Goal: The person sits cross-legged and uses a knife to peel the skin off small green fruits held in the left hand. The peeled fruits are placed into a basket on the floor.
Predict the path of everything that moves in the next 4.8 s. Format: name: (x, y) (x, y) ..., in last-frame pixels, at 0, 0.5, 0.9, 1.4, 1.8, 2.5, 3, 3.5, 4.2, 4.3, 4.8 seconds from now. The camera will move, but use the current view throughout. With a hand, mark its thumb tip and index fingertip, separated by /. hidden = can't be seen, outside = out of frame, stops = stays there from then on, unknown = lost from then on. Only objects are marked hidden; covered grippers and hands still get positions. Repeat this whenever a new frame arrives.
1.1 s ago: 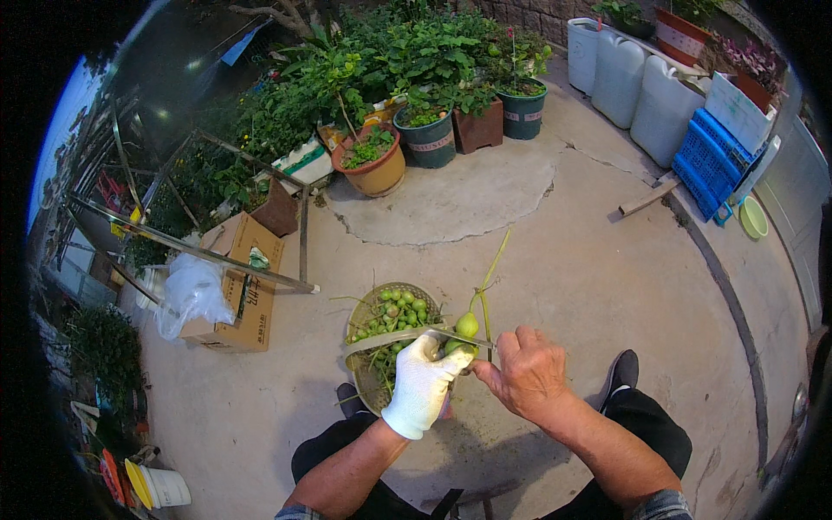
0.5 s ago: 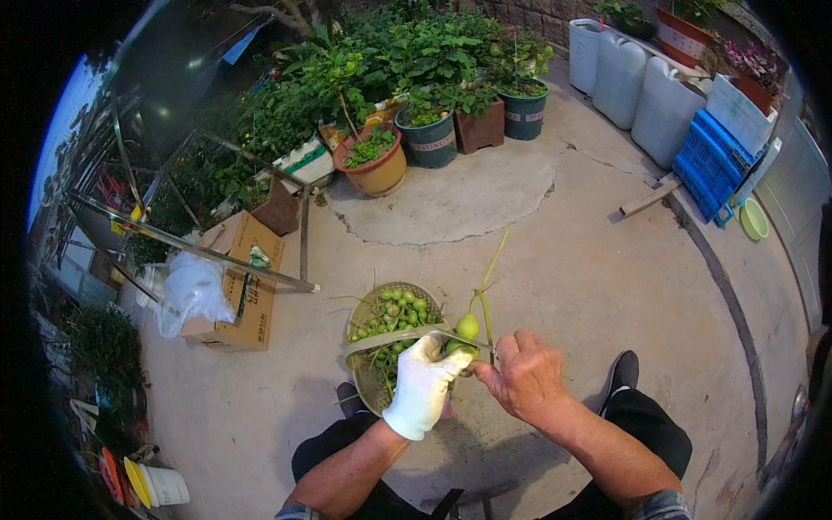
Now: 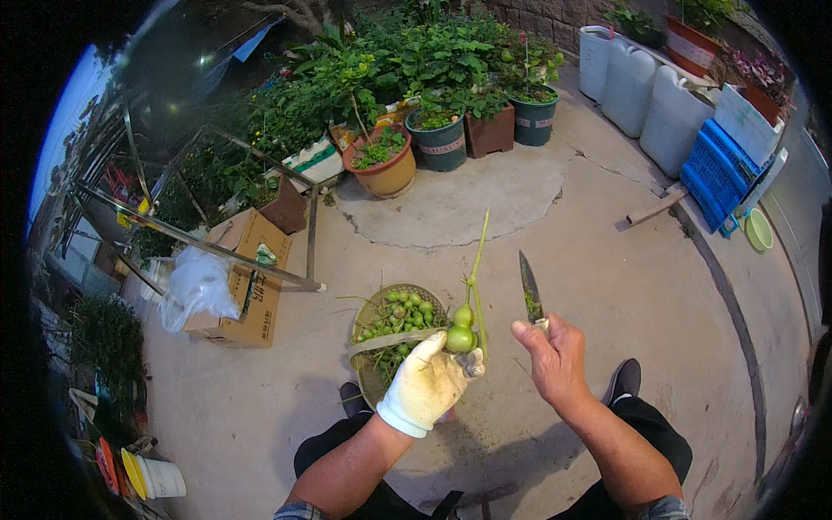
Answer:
small green gourd with long stem: (462, 329) (453, 324) (481, 342) (484, 345) (485, 345) (481, 344) (481, 340) (480, 342) (478, 343) (479, 343) (492, 376)
small knife: (534, 305) (508, 341) (501, 337) (497, 349) (498, 351) (496, 349) (499, 335) (495, 348) (493, 352) (496, 346) (513, 359)
left hand: (437, 333)/(464, 323) (429, 328)/(453, 318) (459, 348)/(479, 342) (475, 350)/(482, 340) (480, 358)/(486, 345) (476, 355)/(480, 338) (467, 351)/(479, 337) (463, 347)/(476, 337) (453, 347)/(475, 337) (451, 345)/(476, 338) (465, 382)/(487, 362)
right hand: (514, 329)/(537, 346) (500, 359)/(528, 364) (480, 370)/(519, 355) (475, 379)/(516, 358) (478, 377)/(519, 359) (479, 375)/(519, 361) (481, 368)/(523, 359) (478, 374)/(518, 362) (479, 376)/(515, 362) (481, 374)/(516, 359) (496, 402)/(543, 391)

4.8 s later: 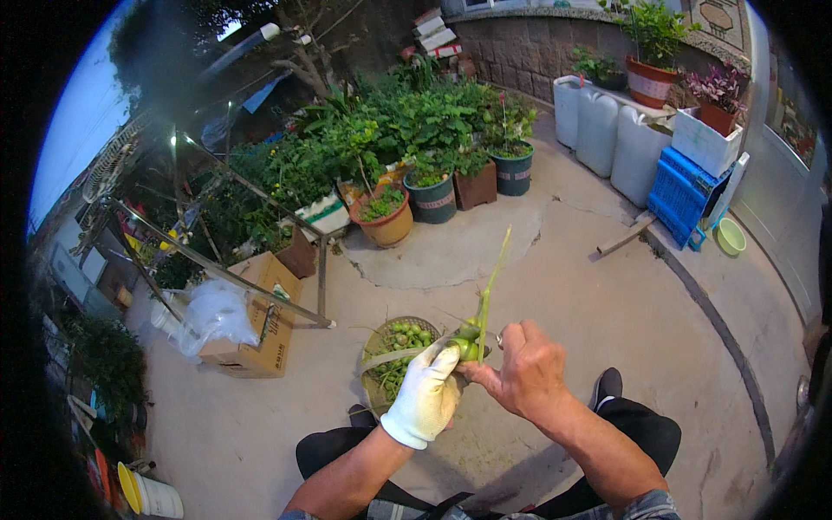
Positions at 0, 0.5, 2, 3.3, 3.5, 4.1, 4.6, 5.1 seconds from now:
small green gourd with long stem: (469, 342) (442, 404) (411, 418) (407, 409) (407, 408) (401, 409) (398, 409) (398, 422)
small knife: (484, 331) (457, 409) (426, 418) (429, 404) (427, 413) (427, 409) (420, 429) (434, 434)
left hand: (451, 343)/(466, 335) (414, 412)/(430, 404) (400, 440)/(410, 409) (379, 421)/(402, 402) (376, 419)/(406, 402) (389, 425)/(400, 404) (366, 419)/(397, 397) (366, 435)/(397, 412)
right hand: (475, 364)/(507, 354) (442, 438)/(493, 422) (428, 447)/(467, 432) (425, 439)/(467, 422) (426, 448)/(466, 428) (424, 440)/(464, 424) (424, 463)/(464, 438) (418, 467)/(465, 445)

